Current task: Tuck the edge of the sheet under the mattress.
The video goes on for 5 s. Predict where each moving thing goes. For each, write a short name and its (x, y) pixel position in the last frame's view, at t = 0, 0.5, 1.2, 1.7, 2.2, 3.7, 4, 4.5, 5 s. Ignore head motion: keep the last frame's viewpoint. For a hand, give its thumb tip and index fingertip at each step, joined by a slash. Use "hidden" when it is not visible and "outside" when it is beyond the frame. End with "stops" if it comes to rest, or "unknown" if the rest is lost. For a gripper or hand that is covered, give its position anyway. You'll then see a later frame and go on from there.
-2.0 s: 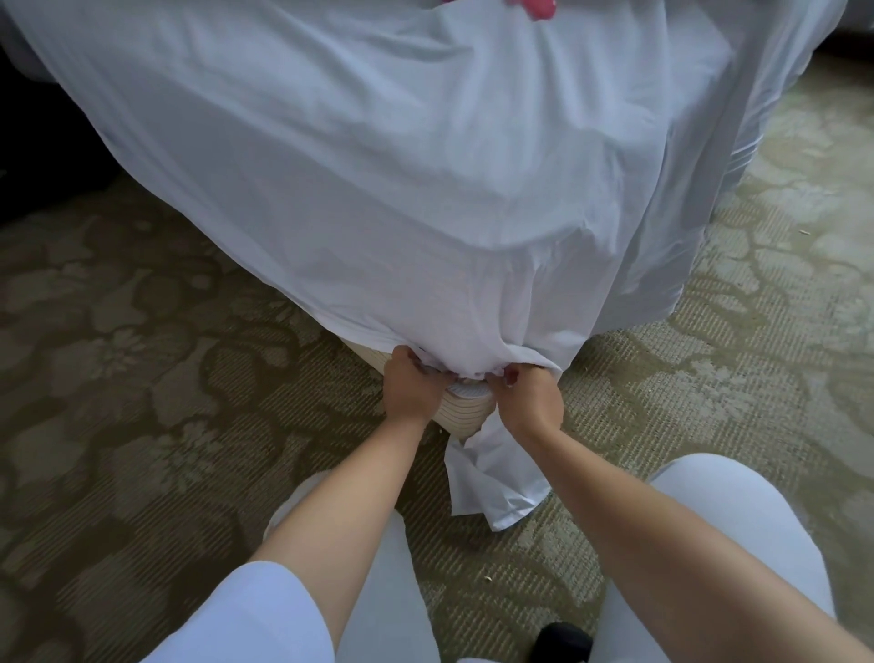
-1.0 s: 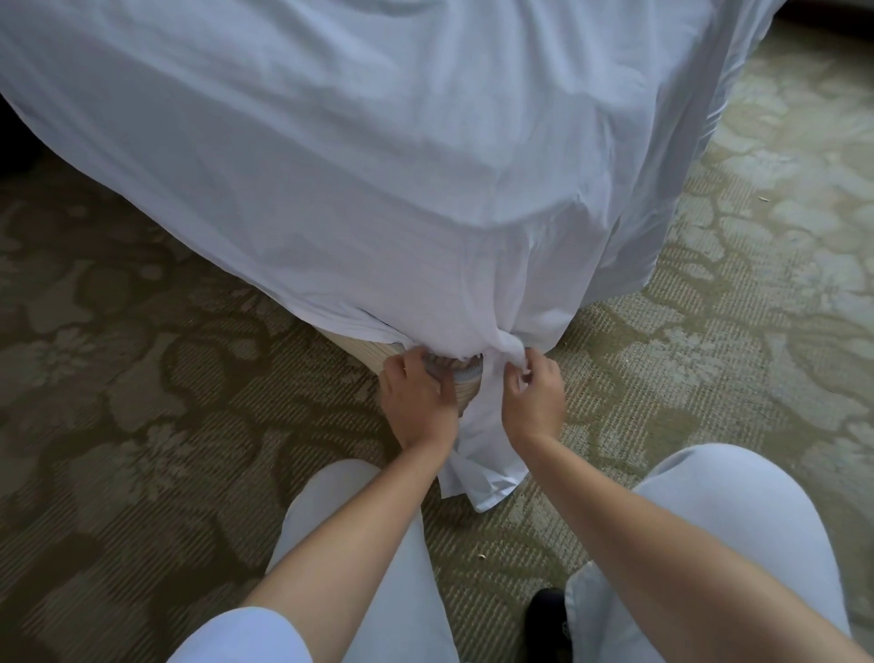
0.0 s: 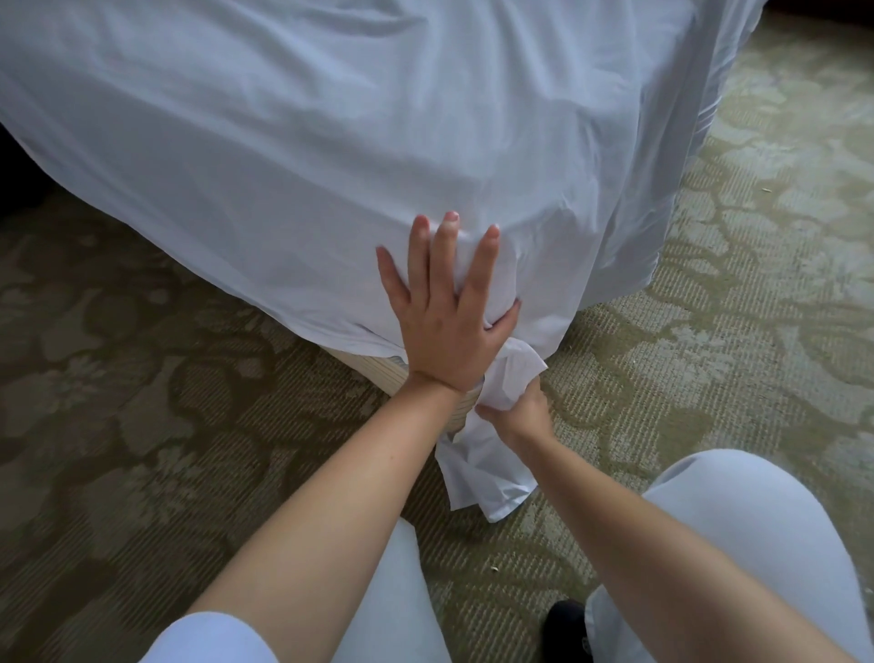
white bed sheet: (417, 161) (414, 161) (428, 154) (425, 154) (428, 154) (431, 156) stops
right hand: (474, 407)/(529, 371) (500, 405)/(499, 404) (560, 289)/(533, 304) (589, 385)/(579, 372) (575, 308)/(566, 302) (556, 321)/(536, 316) (543, 323)/(509, 329) (561, 303)/(540, 299) (569, 329)/(574, 326)

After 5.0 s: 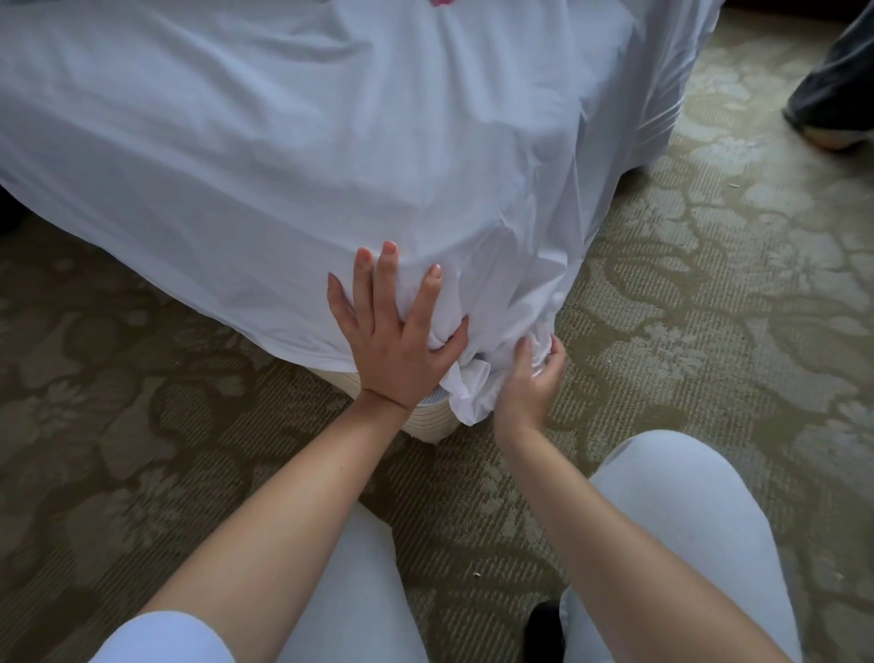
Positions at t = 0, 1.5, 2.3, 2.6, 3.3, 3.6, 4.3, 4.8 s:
white bed sheet: (382, 175) (358, 182) (376, 183) (381, 179) (392, 179) (388, 177) (384, 176) (365, 177)
left hand: (463, 306)/(430, 255) (350, 365)/(344, 343) (344, 399)/(356, 352) (341, 388)/(367, 342) (325, 385)/(319, 326) (326, 384)/(322, 324) (364, 404)/(370, 343) (393, 405)/(418, 368)
right hand: (527, 336)/(535, 332) (377, 341)/(359, 318) (408, 436)/(395, 390) (373, 418)/(371, 354) (356, 425)/(360, 353) (357, 413)/(357, 345) (407, 413)/(409, 370) (455, 421)/(451, 387)

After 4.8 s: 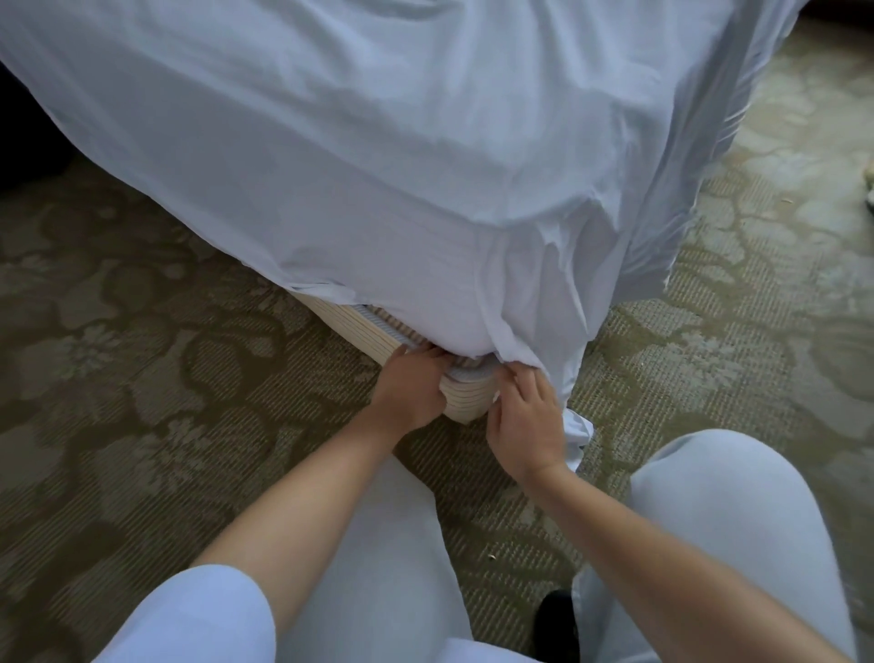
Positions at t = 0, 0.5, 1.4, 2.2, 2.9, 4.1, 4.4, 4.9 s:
white bed sheet: (440, 144) (431, 141) (463, 137) (465, 148) stops
left hand: (437, 378)/(464, 345) (434, 333)/(428, 344) (521, 254)/(485, 216) (517, 257)/(483, 214) (522, 261)/(488, 208) (525, 254)/(490, 209) stops
right hand: (502, 400)/(499, 367) (502, 396)/(484, 353) (495, 386)/(498, 336) (497, 370)/(496, 354) (495, 399)/(485, 340) (491, 370)/(504, 382) (500, 387)/(506, 391) (490, 369)/(498, 375)

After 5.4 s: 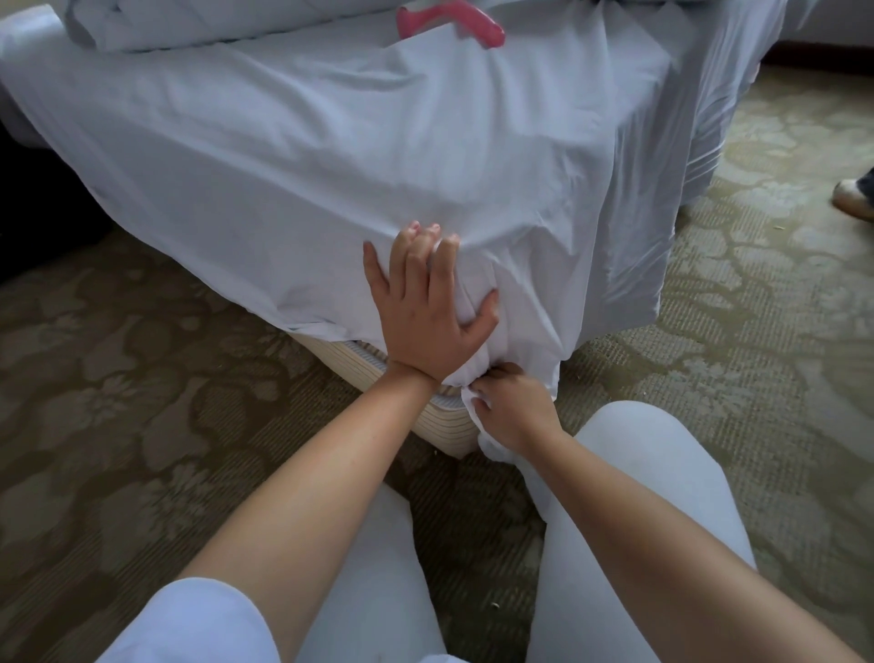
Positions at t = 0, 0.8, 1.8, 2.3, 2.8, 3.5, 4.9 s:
white bed sheet: (430, 185) (424, 175) (473, 186) (512, 183) (524, 188) (524, 188) (515, 184)
left hand: (484, 281)/(447, 238) (486, 287)/(453, 245) (502, 275)/(450, 237) (508, 287)/(461, 235) (515, 277)/(458, 232) (509, 279)/(458, 235) (496, 297)/(469, 274)
right hand: (474, 389)/(477, 393) (477, 398)/(482, 401) (475, 383)/(486, 400) (510, 391)/(489, 372) (491, 385)/(470, 357) (502, 417)/(480, 398) (495, 400)/(507, 376)

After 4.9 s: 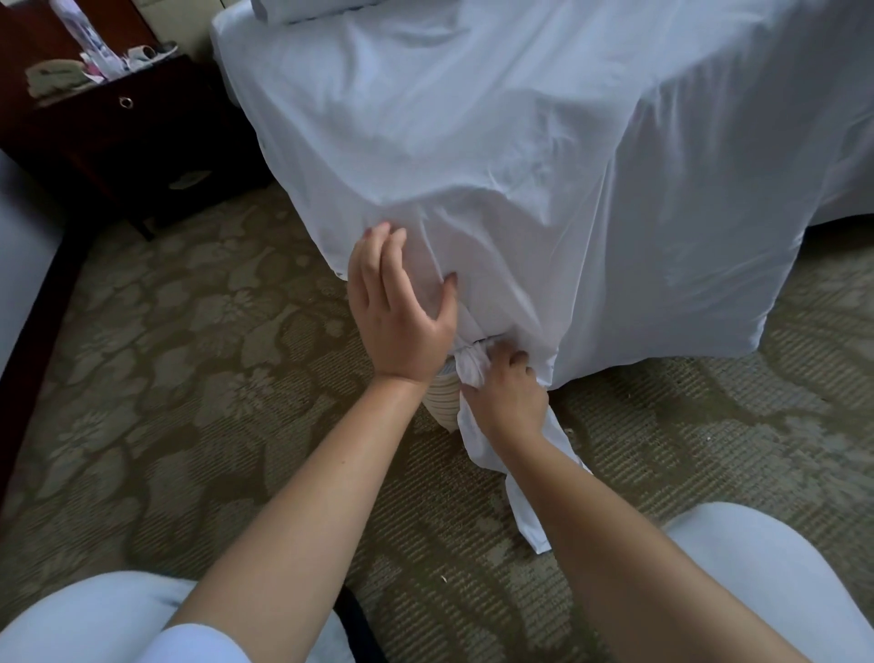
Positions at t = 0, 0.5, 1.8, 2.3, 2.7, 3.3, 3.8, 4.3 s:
left hand: (447, 263)/(401, 231) (458, 366)/(459, 344) (468, 348)/(464, 352) (469, 344)/(427, 347) (472, 330)/(410, 332) (447, 347)/(417, 334) (453, 345)/(419, 339) (462, 347)/(419, 345)
right hand: (475, 379)/(500, 360) (519, 348)/(511, 333) (502, 331)/(500, 335) (485, 337)/(491, 339) (492, 328)/(504, 331) (510, 329)/(510, 349) (505, 325)/(501, 356) (504, 327)/(500, 350)

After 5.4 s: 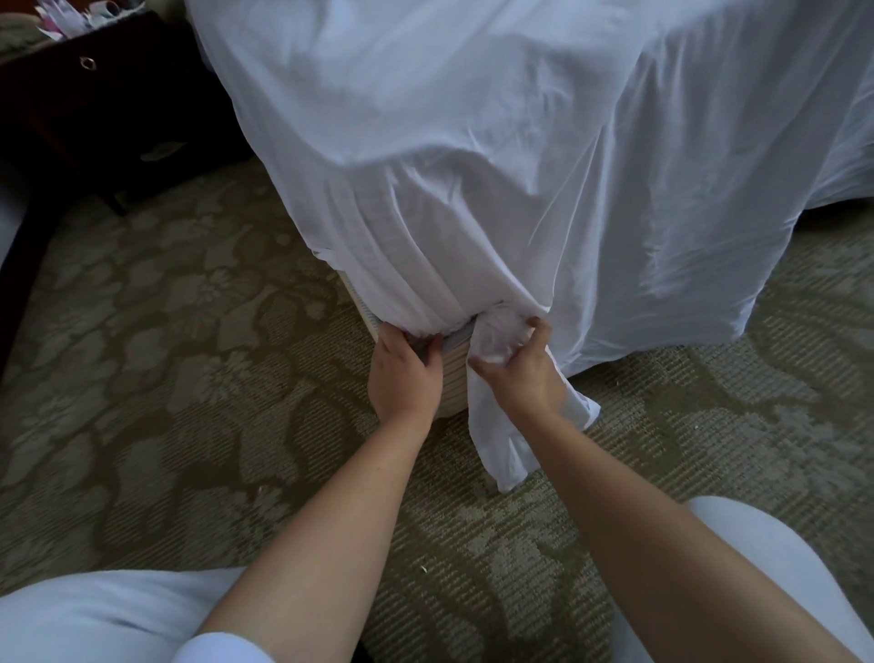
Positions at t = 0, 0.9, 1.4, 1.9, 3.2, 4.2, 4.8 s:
left hand: (439, 335)/(397, 329) (468, 392)/(451, 373) (380, 340)/(392, 336) (414, 355)/(398, 354) (391, 342)/(396, 343) (406, 335)/(401, 339) (415, 331)/(393, 314)
right hand: (475, 356)/(532, 321) (487, 312)/(473, 314) (483, 339)/(493, 344) (487, 336)/(488, 320) (461, 335)/(506, 315) (443, 332)/(455, 325) (448, 332)/(460, 346)

